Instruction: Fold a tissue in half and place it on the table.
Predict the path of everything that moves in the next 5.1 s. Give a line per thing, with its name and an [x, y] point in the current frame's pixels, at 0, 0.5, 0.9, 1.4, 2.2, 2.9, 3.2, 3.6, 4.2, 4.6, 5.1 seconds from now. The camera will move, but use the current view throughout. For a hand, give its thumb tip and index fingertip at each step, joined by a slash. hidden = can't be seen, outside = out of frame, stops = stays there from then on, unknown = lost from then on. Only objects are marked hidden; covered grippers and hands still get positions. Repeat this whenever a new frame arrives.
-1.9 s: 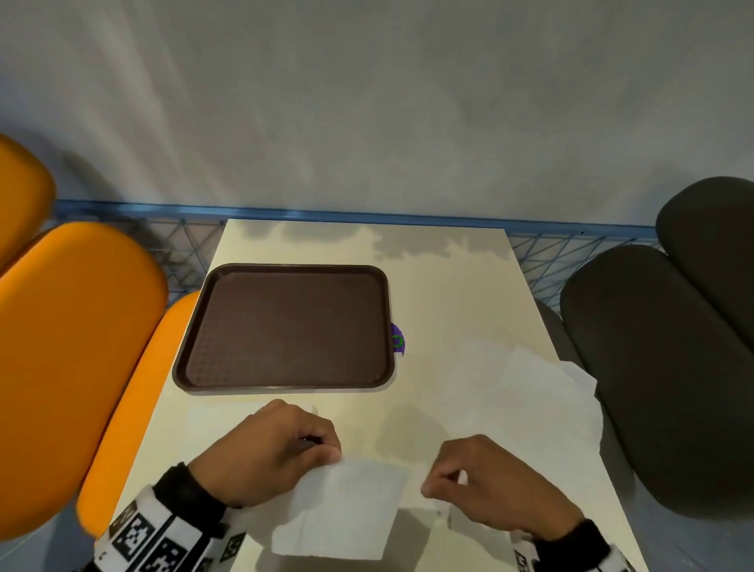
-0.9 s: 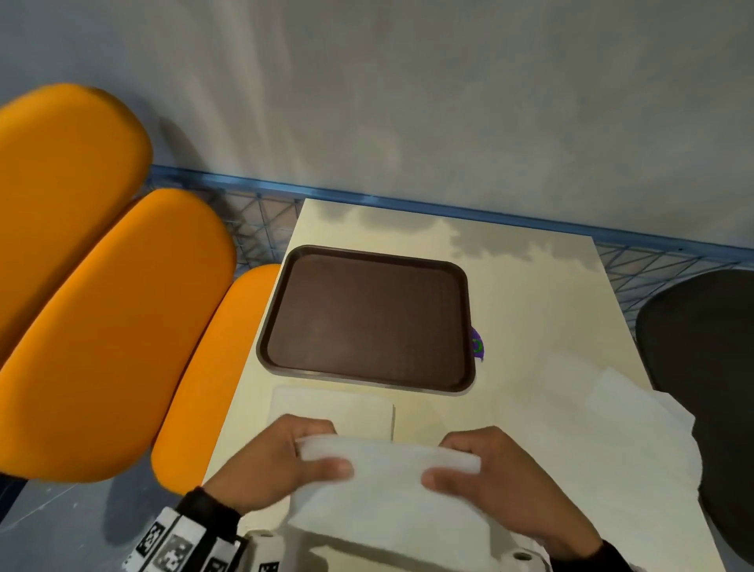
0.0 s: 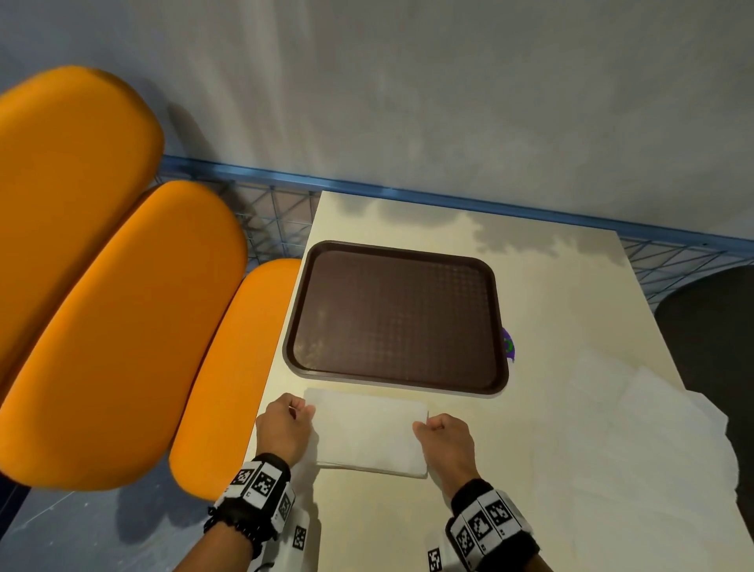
white paper tissue: hidden hidden hidden [645, 468] [658, 460] [561, 499] [564, 505] [542, 486] [589, 525] [628, 522] [581, 535]
left hand: [308, 404]/[305, 412] [357, 428]/[356, 389] [356, 429]/[351, 393] [456, 464]/[439, 442] [598, 503]/[553, 470] [561, 474]/[543, 448] [547, 442]/[562, 463] [545, 444]/[550, 442] [565, 486]/[548, 493] [629, 529]/[607, 439] [555, 473]/[549, 486]
right hand: [415, 424]/[420, 432] [362, 446]/[359, 414] [363, 436]/[385, 401] [599, 466]/[588, 453] [665, 466]/[652, 458] [586, 498]/[568, 478] [580, 492]/[562, 477] [571, 512]/[566, 493] [622, 484]/[611, 500] [671, 507]/[640, 504] [634, 497]/[621, 479]

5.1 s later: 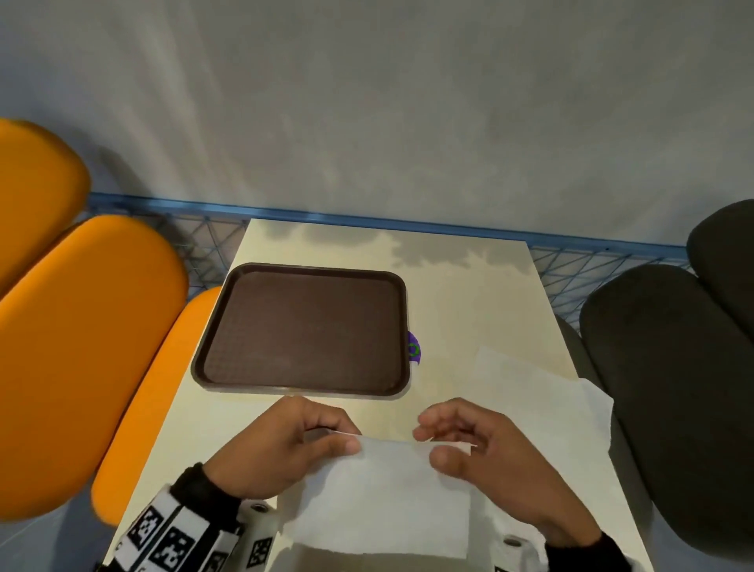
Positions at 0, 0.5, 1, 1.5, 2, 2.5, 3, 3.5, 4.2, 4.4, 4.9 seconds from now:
white paper tissue: [379, 495] [262, 472] [258, 437] [258, 436] [260, 442] stops
white paper tissue: [533, 403] [533, 403] [533, 403] [533, 403] [533, 403] [533, 403] [533, 403] [530, 415] [590, 404] [553, 457] [422, 447]
left hand: [358, 441]/[358, 455] [217, 434]/[216, 453] [215, 416]/[204, 424] [220, 415]/[201, 405] [251, 428]/[260, 399] [254, 430]/[253, 406] [429, 476]/[424, 475] [474, 505]/[480, 472] [498, 410]/[462, 371] [485, 403]/[482, 431] [375, 406]/[386, 393]
right hand: [420, 456]/[422, 443] [311, 449]/[308, 466] [308, 430]/[317, 447] [316, 425]/[324, 431] [263, 433]/[285, 414] [265, 427]/[285, 401] [522, 481]/[518, 492] [559, 395]/[567, 420] [621, 415]/[565, 379] [623, 421]/[557, 380] [493, 448]/[473, 418]

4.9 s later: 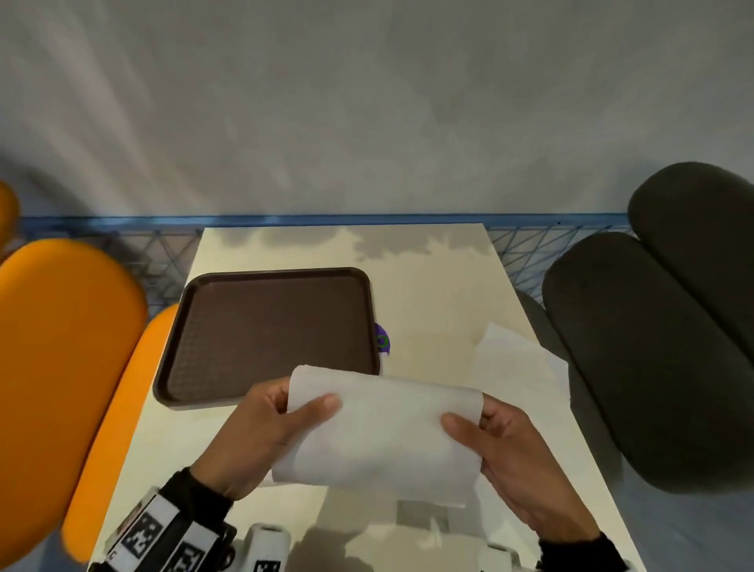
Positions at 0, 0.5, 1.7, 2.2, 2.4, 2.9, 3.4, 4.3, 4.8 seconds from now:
white paper tissue: [383, 434] [355, 393] [309, 442] [277, 492] [258, 514] [221, 485] [233, 450] [247, 452] [247, 452]
left hand: [333, 400]/[344, 386] [275, 390]/[300, 359] [315, 398]/[315, 395] [293, 457]/[296, 457] [233, 494]/[244, 415] [179, 471]/[184, 480] [184, 445]/[172, 457] [224, 457]/[232, 419] [265, 459]/[248, 413]
right hand: [449, 424]/[432, 398] [443, 392]/[430, 371] [346, 420]/[346, 433] [309, 485]/[322, 499] [294, 491]/[321, 506] [279, 468]/[294, 479] [284, 441]/[288, 453] [240, 460]/[260, 418] [307, 436]/[310, 417]

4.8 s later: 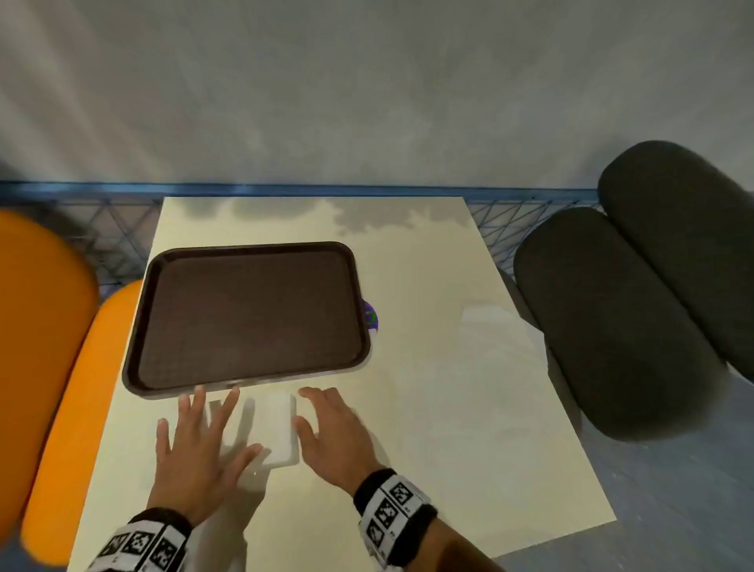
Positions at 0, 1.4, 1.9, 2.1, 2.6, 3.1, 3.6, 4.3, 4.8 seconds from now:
white paper tissue: [477, 395] [540, 415] [474, 392] [433, 376] [429, 340] [407, 385] [370, 409] [352, 476] [270, 485]
left hand: [263, 443]/[239, 398] [492, 417]/[465, 413] [416, 377]/[416, 357] [366, 348]/[378, 326] [323, 331]/[336, 309] [381, 361]/[386, 344] [426, 390]/[418, 362] [382, 456]/[380, 445] [230, 449]/[238, 453]
right hand: [306, 418]/[307, 398] [577, 396]/[568, 372] [537, 397]/[502, 364] [506, 365]/[486, 340] [499, 361]/[509, 368] [475, 355]/[461, 340] [388, 379]/[395, 400] [382, 446]/[369, 458] [301, 477]/[324, 478]

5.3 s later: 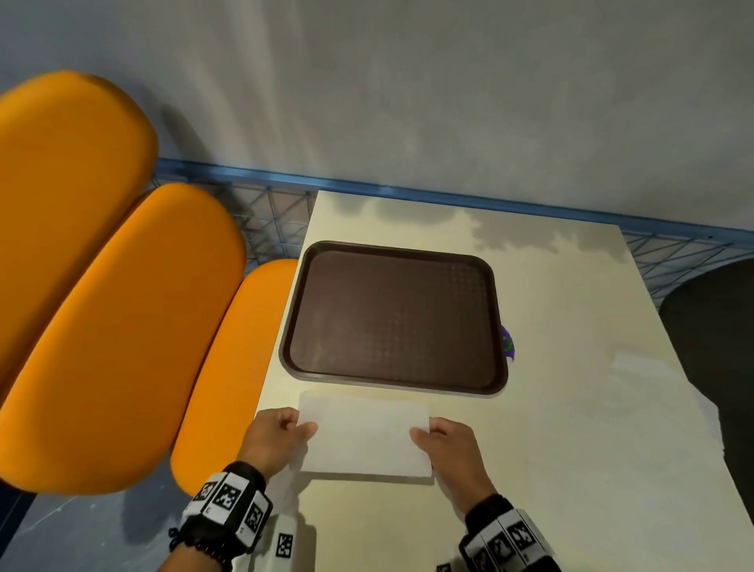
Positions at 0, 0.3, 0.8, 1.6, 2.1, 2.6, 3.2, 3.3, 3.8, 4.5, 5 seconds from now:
white paper tissue: hidden hidden hidden hidden [598, 484] [602, 480] [686, 511] [714, 511] [712, 481] [700, 430] [702, 491]
left hand: [313, 427]/[294, 437] [312, 416]/[299, 430] [351, 413]/[357, 392] [369, 432]/[349, 393] [553, 496]/[545, 480] [553, 500]/[544, 467] [619, 482]/[554, 416] [632, 465]/[564, 406] [669, 466]/[608, 439] [617, 410]/[607, 373] [570, 375]/[590, 386]
right hand: [410, 433]/[419, 449] [407, 429]/[412, 441] [361, 425]/[354, 403] [395, 435]/[403, 403] [648, 499]/[645, 504] [621, 478]/[636, 493] [697, 466]/[713, 449] [732, 470]/[753, 449] outside outside outside

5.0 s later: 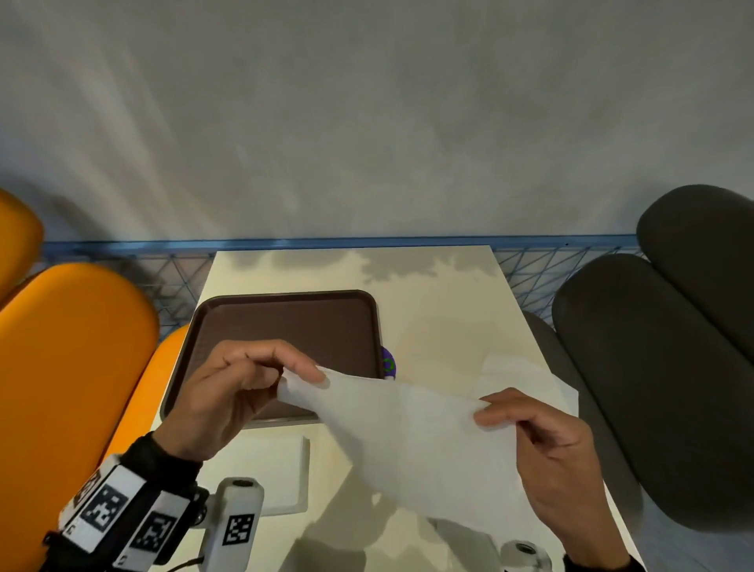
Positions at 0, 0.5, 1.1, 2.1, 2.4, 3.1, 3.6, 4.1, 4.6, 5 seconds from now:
white paper tissue: [418, 448] [395, 462] [351, 475] [266, 529] [237, 493] [244, 477] stops
left hand: [277, 369]/[314, 377] [327, 389]/[336, 395] [392, 429]/[386, 426] [236, 489]/[240, 497] [192, 477]/[183, 494] [189, 465]/[165, 462] [236, 478]/[246, 446] [276, 486]/[264, 439] [448, 529]/[438, 506] [452, 538]/[455, 502]
right hand: [491, 424]/[481, 433] [514, 462]/[501, 469] [372, 444]/[395, 471] [283, 542]/[296, 540] [282, 483]/[279, 487] [295, 446]/[301, 440] [245, 483]/[258, 441] [385, 453]/[381, 464] [532, 451]/[552, 436] [533, 459]/[544, 458]

